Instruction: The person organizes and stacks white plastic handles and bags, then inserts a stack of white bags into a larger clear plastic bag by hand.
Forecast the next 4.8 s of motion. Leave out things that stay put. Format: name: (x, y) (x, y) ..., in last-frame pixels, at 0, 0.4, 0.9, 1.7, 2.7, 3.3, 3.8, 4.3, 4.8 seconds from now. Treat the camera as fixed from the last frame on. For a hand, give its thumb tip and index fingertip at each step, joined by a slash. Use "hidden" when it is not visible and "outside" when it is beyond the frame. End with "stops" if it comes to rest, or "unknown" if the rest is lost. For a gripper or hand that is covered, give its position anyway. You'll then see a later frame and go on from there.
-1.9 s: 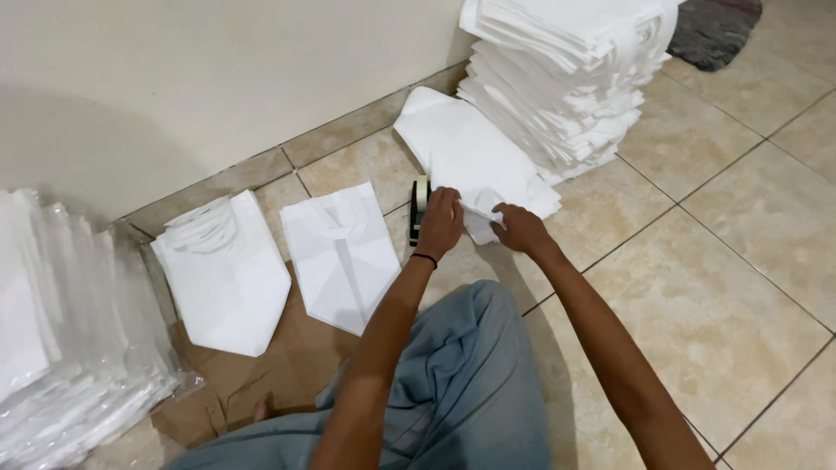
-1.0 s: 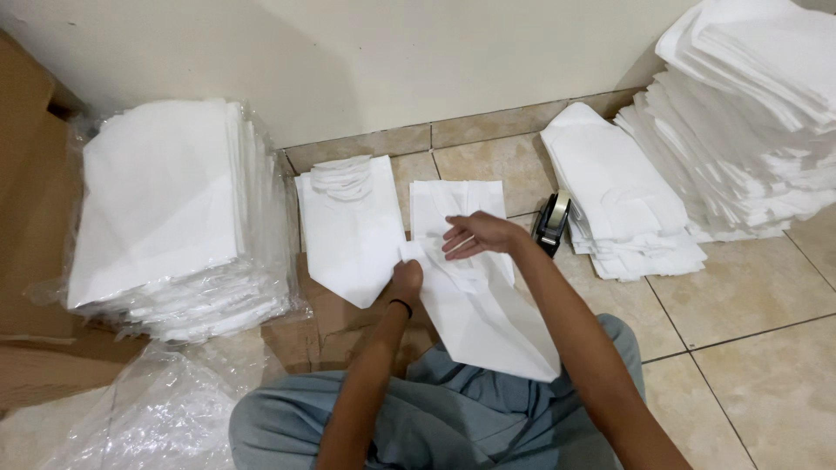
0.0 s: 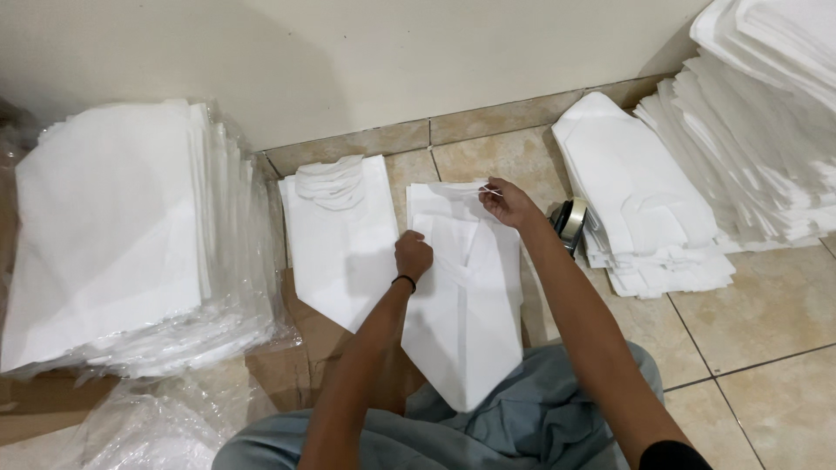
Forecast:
white fabric bag with pointed bottom: (461, 307) (459, 273) (461, 258) (475, 249) (478, 256) (476, 257) (477, 256) (480, 246) (480, 246)
left hand: (419, 246)/(421, 240) (415, 206)/(407, 200) (412, 309)/(422, 271) (423, 281)/(428, 257) (427, 300)/(426, 259) (431, 297)/(422, 278) (435, 283)/(433, 269) (457, 274)/(443, 262) (611, 244)/(620, 217)
right hand: (489, 178)/(486, 186) (492, 231)/(496, 236) (518, 305)/(502, 270) (512, 308)/(516, 276) (515, 315)/(505, 286) (505, 315)/(503, 285) (508, 309)/(501, 286) (540, 299)/(540, 310) (681, 237)/(693, 202)

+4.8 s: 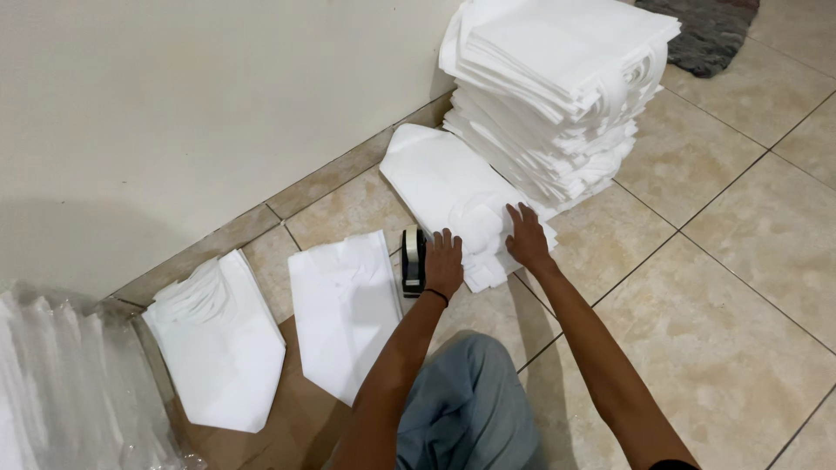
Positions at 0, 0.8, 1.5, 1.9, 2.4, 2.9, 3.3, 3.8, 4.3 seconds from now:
white fabric bag with pointed bottom: (457, 196) (408, 260) (322, 335) (323, 330) (327, 403) (357, 376) (363, 354) (355, 329) (345, 326)
left hand: (459, 266)/(456, 241) (359, 321)/(360, 294) (298, 350)/(287, 365) (312, 365)/(298, 367) (266, 423)/(265, 402) (297, 379)/(304, 363) (309, 356)/(317, 340) (304, 339)/(302, 321) (295, 348)/(288, 330)
right hand: (511, 238)/(508, 205) (395, 310)/(401, 260) (341, 323)/(350, 301) (367, 320)/(386, 304) (372, 408)/(387, 374) (379, 319)/(399, 302) (361, 253)/(396, 246) (366, 276)/(378, 267) (391, 351)/(393, 317)

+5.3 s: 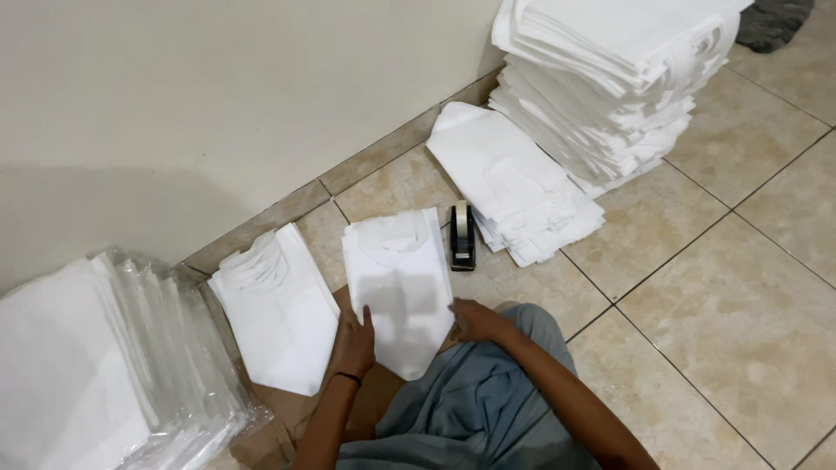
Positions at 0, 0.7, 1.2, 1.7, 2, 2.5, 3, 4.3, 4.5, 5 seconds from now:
white fabric bag with pointed bottom: (503, 174) (509, 176) (519, 211) (466, 321) (442, 349) (411, 334) (408, 314) (401, 294) (401, 292) (398, 271)
left hand: (365, 347)/(368, 311) (487, 228)/(489, 220) (474, 208)/(443, 190) (384, 322)/(377, 311) (371, 330)/(370, 328) (360, 287)/(356, 285) (357, 276)/(359, 273) (376, 342)/(370, 299) (371, 336)/(373, 299) (498, 233)/(490, 212)
right hand: (458, 339)/(451, 304) (539, 222)/(527, 197) (525, 244)/(522, 201) (377, 281)/(388, 280) (397, 289)/(416, 288) (414, 236)/(425, 246) (405, 210)/(408, 214) (460, 327)/(443, 300) (456, 339)/(447, 303) (535, 229)/(540, 210)

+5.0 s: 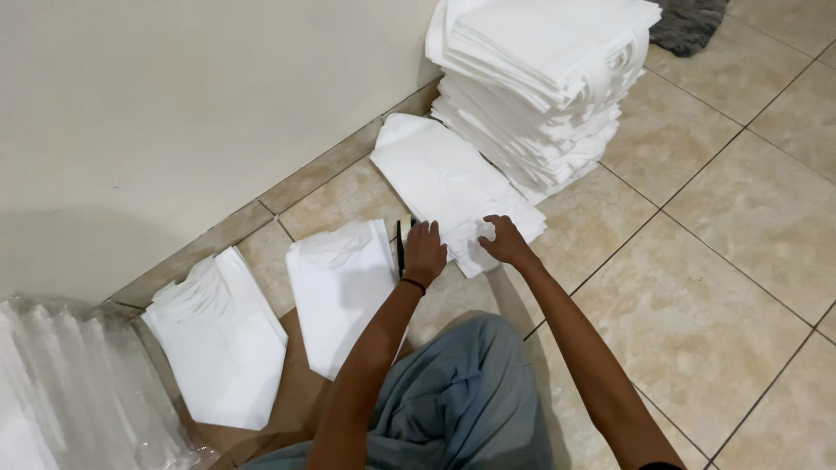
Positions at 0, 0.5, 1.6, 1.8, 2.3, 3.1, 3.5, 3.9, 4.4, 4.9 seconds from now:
white fabric bag with pointed bottom: (448, 187) (447, 188) (352, 350) (351, 348) (344, 365) (347, 315) (347, 313) (349, 308) (350, 295) (350, 295)
left hand: (444, 245)/(435, 223) (439, 241)/(438, 238) (290, 330)/(299, 326) (293, 333)/(305, 332) (299, 346)/(292, 315) (293, 271)/(280, 270) (312, 356)/(300, 315) (318, 374)/(313, 321) (348, 319)/(341, 298) (449, 230)/(440, 200)
right hand: (480, 240)/(485, 219) (481, 247)/(495, 212) (258, 322)/(275, 307) (326, 255)/(323, 256) (352, 239)/(376, 259) (336, 236)/(342, 245) (392, 336)/(380, 289) (411, 337)/(384, 302) (432, 323)/(422, 300) (492, 215)/(483, 184)

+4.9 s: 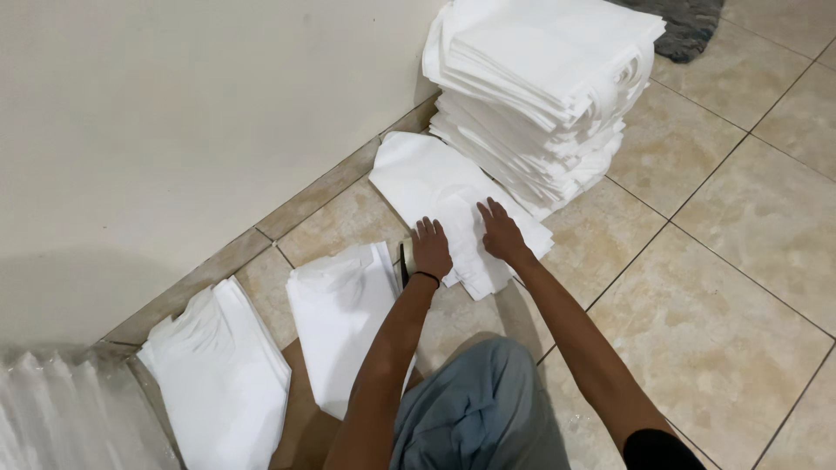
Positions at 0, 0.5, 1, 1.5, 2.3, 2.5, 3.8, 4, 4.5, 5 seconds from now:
white fabric bag with pointed bottom: (448, 202) (445, 199) (404, 343) (330, 411) (357, 393) (357, 374) (349, 323) (346, 321) (336, 317) (336, 306)
left hand: (445, 255)/(434, 223) (439, 247)/(445, 239) (377, 358)/(343, 306) (268, 370)/(282, 367) (318, 335)/(304, 323) (321, 317)/(308, 308) (321, 391)/(305, 349) (311, 396)/(306, 353) (322, 390)/(319, 354) (331, 382)/(317, 350)
right hand: (489, 237)/(479, 205) (490, 249)/(483, 229) (338, 318)/(368, 246) (314, 296)/(332, 282) (356, 247)/(358, 267) (350, 234)/(348, 251) (402, 369)/(386, 326) (399, 371)/(390, 329) (392, 354)/(381, 314) (390, 353)/(388, 313)

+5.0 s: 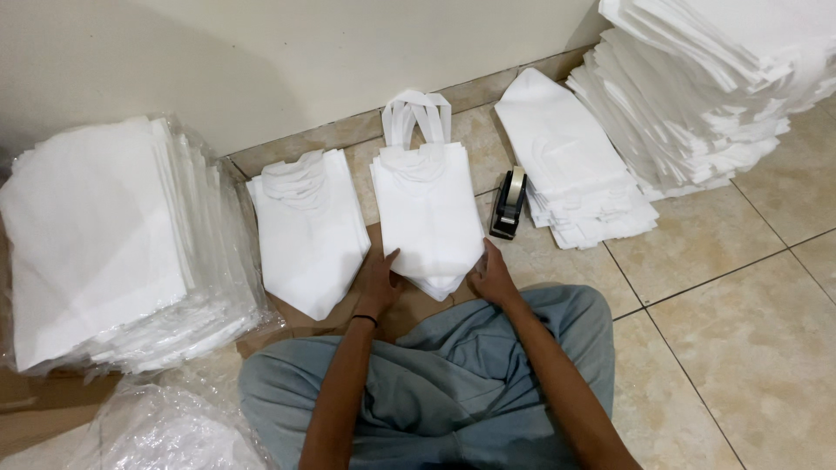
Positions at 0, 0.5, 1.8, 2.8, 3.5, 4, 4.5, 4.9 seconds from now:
left hand: (400, 283)/(397, 249) (391, 267)/(391, 245) (422, 290)/(424, 270) (424, 277)/(418, 272) (423, 272)/(419, 270) stops
right hand: (474, 271)/(483, 236) (469, 265)/(481, 239) (436, 292)/(439, 292) (440, 272)/(437, 270) (443, 281)/(435, 278) (444, 289)/(443, 277) (441, 295)/(438, 284) (445, 275)/(441, 271)

